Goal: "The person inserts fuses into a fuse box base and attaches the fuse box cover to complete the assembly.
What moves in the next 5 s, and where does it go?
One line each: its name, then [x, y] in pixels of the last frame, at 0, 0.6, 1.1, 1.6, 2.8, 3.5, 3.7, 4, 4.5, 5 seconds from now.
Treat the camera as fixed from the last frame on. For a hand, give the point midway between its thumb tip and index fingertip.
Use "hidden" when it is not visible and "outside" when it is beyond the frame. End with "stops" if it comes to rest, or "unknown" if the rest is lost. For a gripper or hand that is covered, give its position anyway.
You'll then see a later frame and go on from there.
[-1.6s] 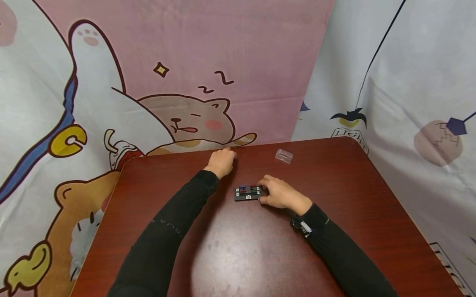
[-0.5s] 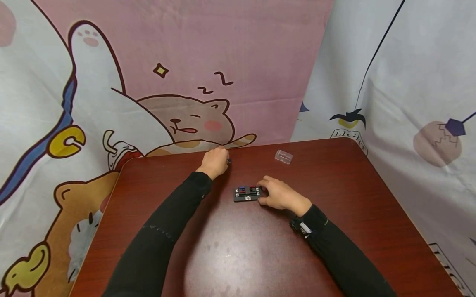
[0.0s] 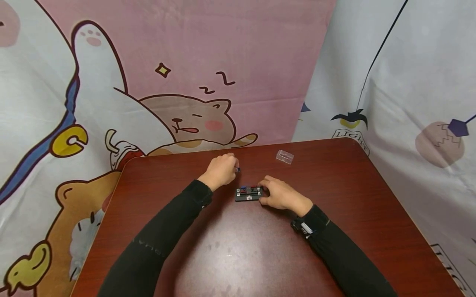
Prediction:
small blue fuse: [239, 170] [251, 178] [254, 184] [254, 188] hidden hidden hidden hidden [253, 192] [253, 192]
left hand: [235, 171] [248, 178] [251, 186] [252, 190] [252, 191] [252, 192] [252, 193] [253, 192] [249, 189] [241, 195]

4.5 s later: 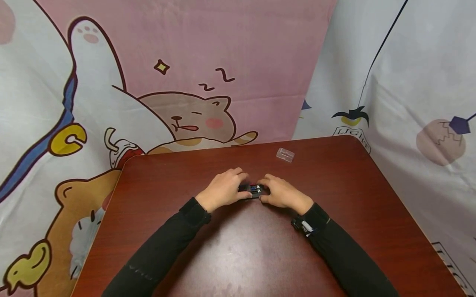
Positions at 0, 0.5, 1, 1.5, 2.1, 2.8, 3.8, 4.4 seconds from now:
clear plastic fuse box cover: [285, 155] [285, 155] [285, 155] [285, 155] [285, 155] [285, 155] [275, 160] [249, 182]
left hand: [249, 188] [242, 194] [239, 195] stops
right hand: [257, 193] [257, 193] [257, 193] [257, 193] [282, 166] [290, 156] [282, 161] [256, 183]

